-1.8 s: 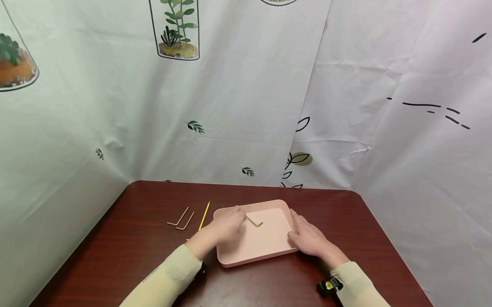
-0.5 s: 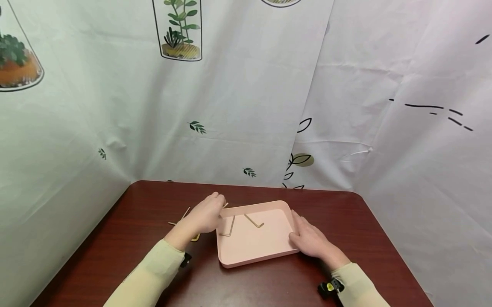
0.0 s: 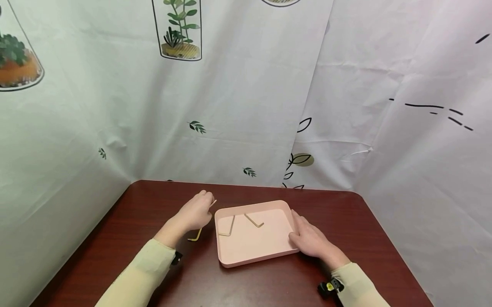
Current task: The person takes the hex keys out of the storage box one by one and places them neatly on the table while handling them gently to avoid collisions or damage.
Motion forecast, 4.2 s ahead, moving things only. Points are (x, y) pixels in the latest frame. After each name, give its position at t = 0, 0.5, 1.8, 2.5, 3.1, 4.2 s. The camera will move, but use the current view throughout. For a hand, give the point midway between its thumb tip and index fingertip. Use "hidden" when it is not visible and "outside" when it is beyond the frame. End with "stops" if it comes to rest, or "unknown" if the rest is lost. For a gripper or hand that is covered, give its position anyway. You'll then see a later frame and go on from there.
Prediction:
small brass hex key: (213, 204) (204, 202) (187, 201) (182, 204) stops
left hand: (205, 211) (195, 210) (178, 208) (173, 209) stops

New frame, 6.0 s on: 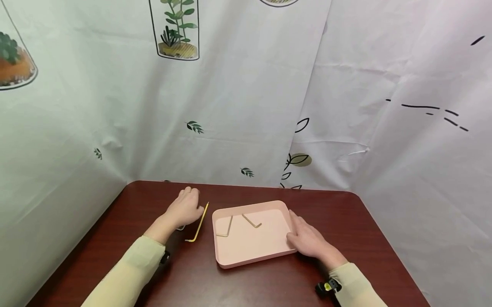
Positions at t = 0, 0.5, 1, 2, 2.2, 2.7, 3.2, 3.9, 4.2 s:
left hand: (193, 207) (203, 208) (209, 208) (216, 216) (217, 218) (222, 221) (225, 228) stops

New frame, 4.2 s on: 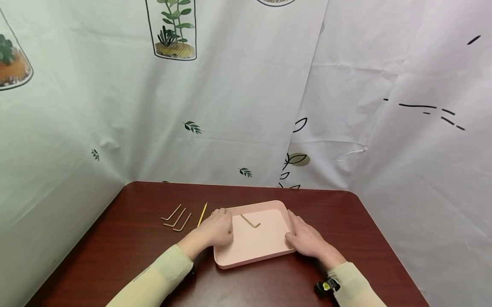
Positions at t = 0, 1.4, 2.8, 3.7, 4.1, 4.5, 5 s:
left hand: (224, 225) (228, 228) (229, 234) (232, 228) (229, 227) (225, 224) (219, 221)

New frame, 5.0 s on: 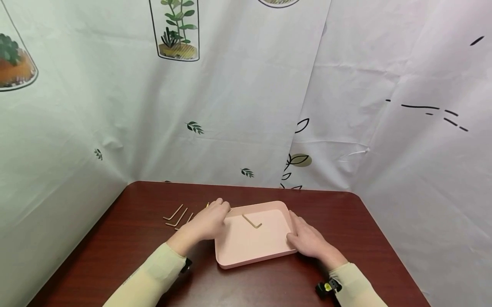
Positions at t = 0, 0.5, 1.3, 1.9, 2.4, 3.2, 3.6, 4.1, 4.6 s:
small brass hex key: hidden (222, 207) (209, 205) (199, 204) (193, 202) (182, 200) (178, 200) (174, 202) (173, 202)
left hand: (220, 221) (211, 218) (199, 214) (191, 212) (185, 209) (173, 206) (169, 207) (165, 208) (164, 208)

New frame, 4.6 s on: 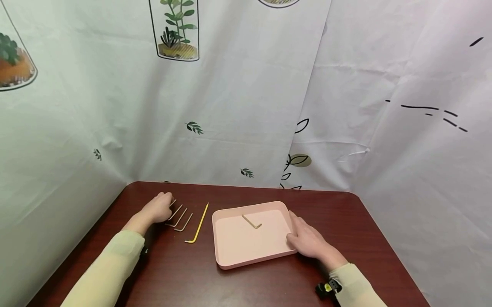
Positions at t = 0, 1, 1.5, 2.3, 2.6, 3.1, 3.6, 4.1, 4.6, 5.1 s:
small brass hex key: (173, 202) (173, 204) (174, 204) hidden hidden (165, 211) stops
left hand: (163, 208) (163, 209) (164, 210) (174, 204) (179, 201) (189, 196) (203, 197) (213, 202) (222, 207) (230, 216)

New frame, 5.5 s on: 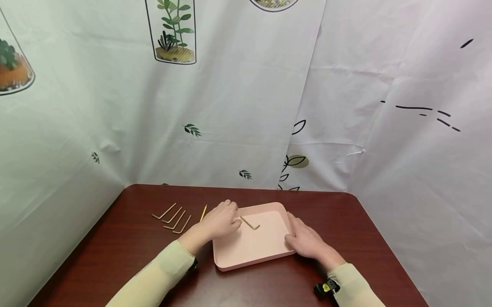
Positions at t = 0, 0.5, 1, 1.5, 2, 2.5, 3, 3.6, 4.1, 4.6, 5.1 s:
left hand: (232, 220) (236, 226) (237, 226) (239, 230) (244, 231) (248, 229) (249, 225) (245, 228) (247, 228) (243, 227) (242, 227)

